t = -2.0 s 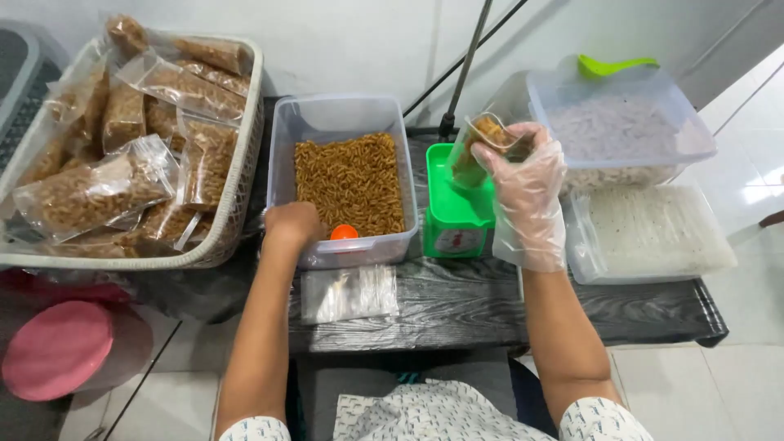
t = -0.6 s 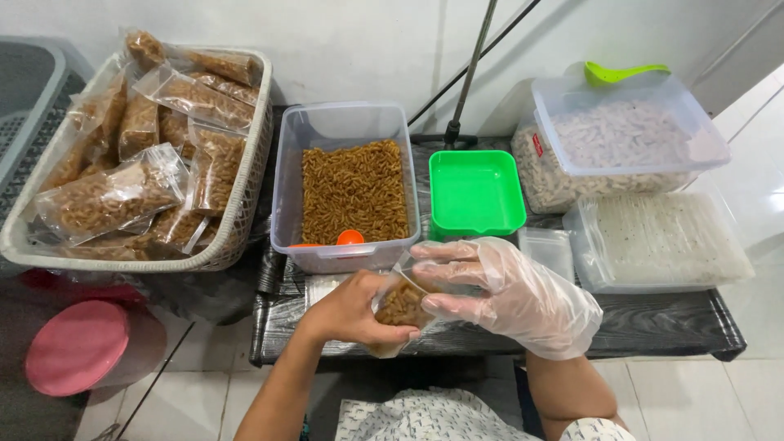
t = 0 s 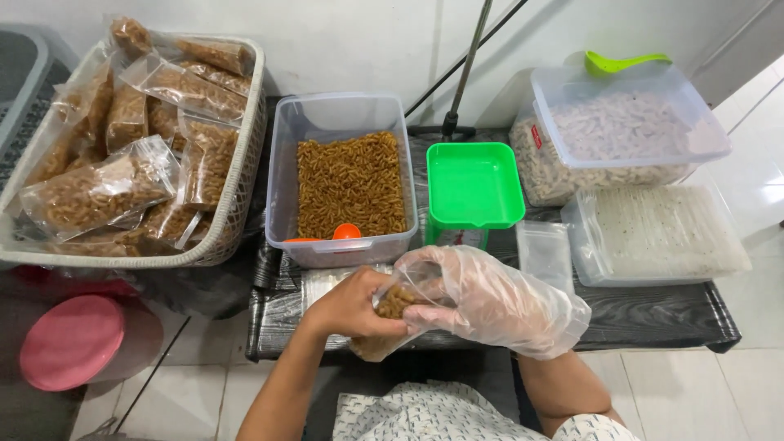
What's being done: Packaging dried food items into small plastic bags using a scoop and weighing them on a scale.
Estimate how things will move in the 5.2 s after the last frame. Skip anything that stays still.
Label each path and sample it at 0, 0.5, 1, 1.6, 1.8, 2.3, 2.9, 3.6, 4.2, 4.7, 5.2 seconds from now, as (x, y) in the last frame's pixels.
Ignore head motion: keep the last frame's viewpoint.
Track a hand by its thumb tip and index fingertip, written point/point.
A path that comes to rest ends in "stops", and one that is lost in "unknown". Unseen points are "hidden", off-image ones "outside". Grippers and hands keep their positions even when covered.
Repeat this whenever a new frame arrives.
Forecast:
clear zip bag filled with brown snacks: (392, 314) (397, 305) (396, 297) (395, 296) (394, 296) (395, 290) (392, 284) (391, 285) (392, 286) (395, 289) (396, 295)
left hand: (409, 328)/(407, 310) (414, 328)/(408, 306) (415, 319)/(416, 293) (416, 309)/(418, 285) (418, 305)/(418, 279) (422, 298)/(420, 276) (418, 294)/(415, 272) (419, 304)/(419, 281) (419, 298)/(418, 275) (406, 292)/(403, 267) (403, 296)/(405, 281)
right hand: (407, 314)/(402, 259) (419, 305)/(414, 284) (421, 297)/(416, 284) (415, 295)/(409, 288) (418, 293)/(408, 285) (432, 291)/(428, 287) (420, 285)/(410, 279) (426, 295)/(397, 278) (426, 290)/(410, 276) (429, 280)/(423, 270) (415, 288)/(411, 282)

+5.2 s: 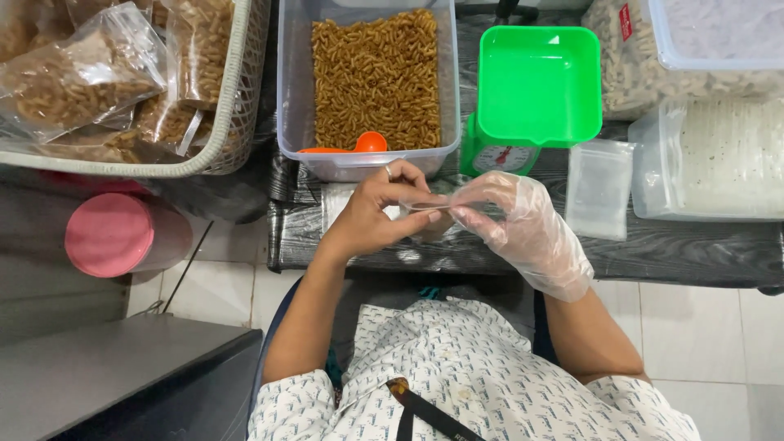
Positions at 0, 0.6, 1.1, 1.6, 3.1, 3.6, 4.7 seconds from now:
clear zip bag filled with brown snacks: (429, 216) (435, 227) (438, 228) (439, 228) (456, 202) stops
left hand: (436, 217)/(440, 200) (442, 211)/(440, 195) (442, 214)/(441, 204) (441, 214)/(442, 207) (442, 184)/(449, 189) (442, 183)/(443, 183) (458, 199)/(461, 194)
right hand: (453, 210)/(448, 203) (452, 206)/(452, 199) (448, 212)/(454, 206) (447, 209)/(452, 209) (482, 191)/(482, 193) (482, 187)/(485, 193) (473, 195)/(472, 199)

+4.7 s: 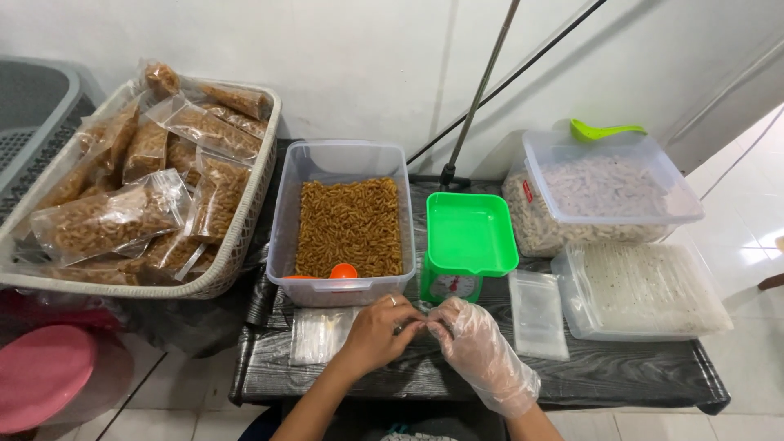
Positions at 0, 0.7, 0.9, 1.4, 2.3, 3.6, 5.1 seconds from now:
clear zip bag filled with brown snacks: (423, 326) (417, 324) (416, 324) (425, 328) (375, 288) (312, 216) (135, 102)
left hand: (420, 325)/(422, 320) (394, 310)/(404, 311) (392, 311)/(404, 312) (430, 356)/(428, 321) (397, 320)/(382, 311) (321, 326)/(316, 295) (171, 177)/(145, 135)
right hand: (431, 319)/(431, 323) (434, 319)/(436, 318) (431, 319)/(438, 319) (449, 309)/(450, 309) (393, 334)/(390, 311) (334, 249)/(346, 231) (154, 127)/(159, 119)

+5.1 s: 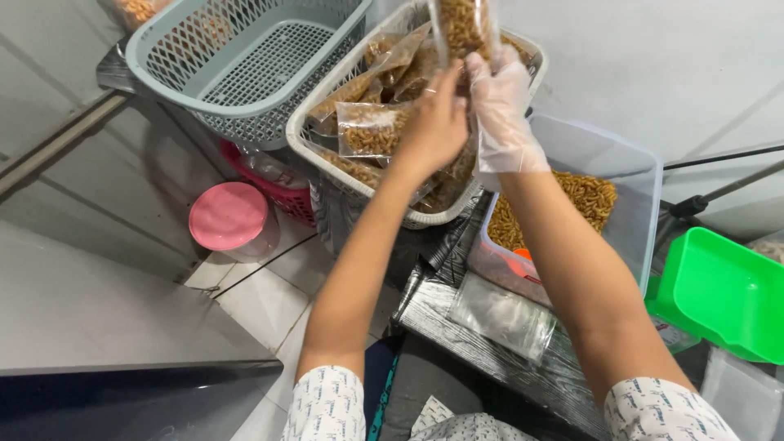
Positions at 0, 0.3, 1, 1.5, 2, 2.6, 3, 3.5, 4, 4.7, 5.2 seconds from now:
clear zip bag filled with brown snacks: (464, 25) (507, 17) (494, 52) (501, 54) stops
left hand: (463, 109)/(458, 59) (498, 150)/(514, 92) (500, 160)/(506, 104) (530, 232)/(539, 189) (539, 221)/(527, 183) (544, 226)/(524, 197) (549, 229)/(524, 199) (551, 234)/(529, 201) (548, 234)/(527, 201) (551, 230)/(532, 199) (550, 230)/(534, 198)
right hand: (470, 54)/(473, 47) (530, 51)/(526, 29) (505, 89)/(519, 82) (536, 223)/(560, 226) (562, 228)/(580, 245) (553, 244)/(558, 246) (541, 227)/(559, 244) (539, 241)/(560, 248) (548, 225)/(566, 247) stops

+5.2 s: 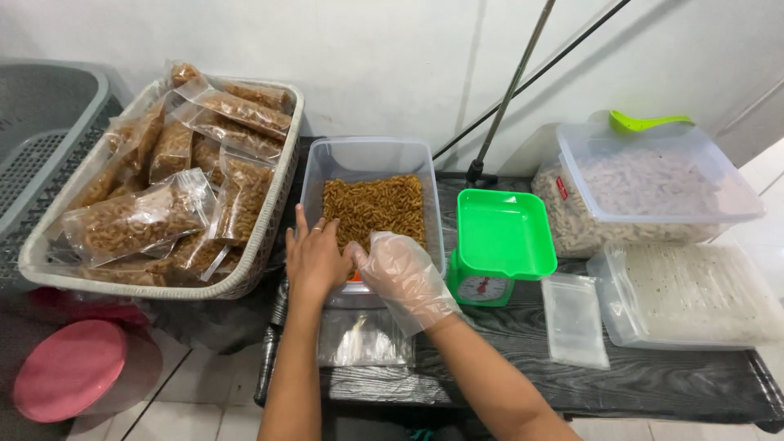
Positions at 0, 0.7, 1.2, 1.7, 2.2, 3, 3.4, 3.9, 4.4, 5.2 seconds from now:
right hand: (347, 244)/(375, 254) (347, 248)/(374, 246) (347, 246)/(373, 249) (353, 253)/(378, 254) (352, 249)/(377, 246) (351, 252)/(378, 258) (352, 253)/(377, 258) (345, 263)/(380, 266) (344, 271)/(383, 271) (344, 273)/(385, 273)

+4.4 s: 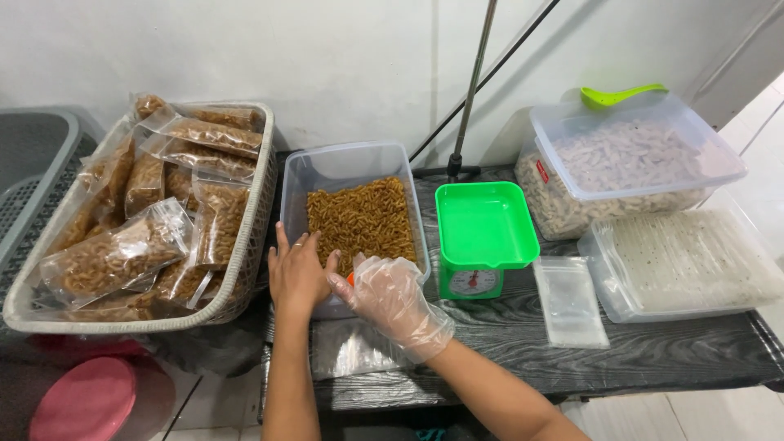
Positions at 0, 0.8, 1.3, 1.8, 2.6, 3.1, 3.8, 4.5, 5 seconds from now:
empty clear plastic bag: (359, 348) (359, 348) (359, 348) (359, 348) (359, 348) (358, 344) (326, 356) (311, 374) (345, 379)
left hand: (339, 253)/(317, 235) (339, 252)/(318, 235) (327, 245)/(318, 237) (314, 267)/(316, 256) (369, 341)/(316, 319) (327, 338)/(308, 324) (266, 360)/(261, 364) (366, 372)/(330, 324) (407, 379)/(343, 316)
right hand: (328, 281)/(369, 276) (328, 284)/(371, 278) (339, 283)/(374, 279) (336, 285)/(372, 280) (330, 283)/(375, 288) (329, 285)/(375, 286) (376, 340)/(380, 322) (360, 374)/(350, 357) (364, 378)/(338, 361)

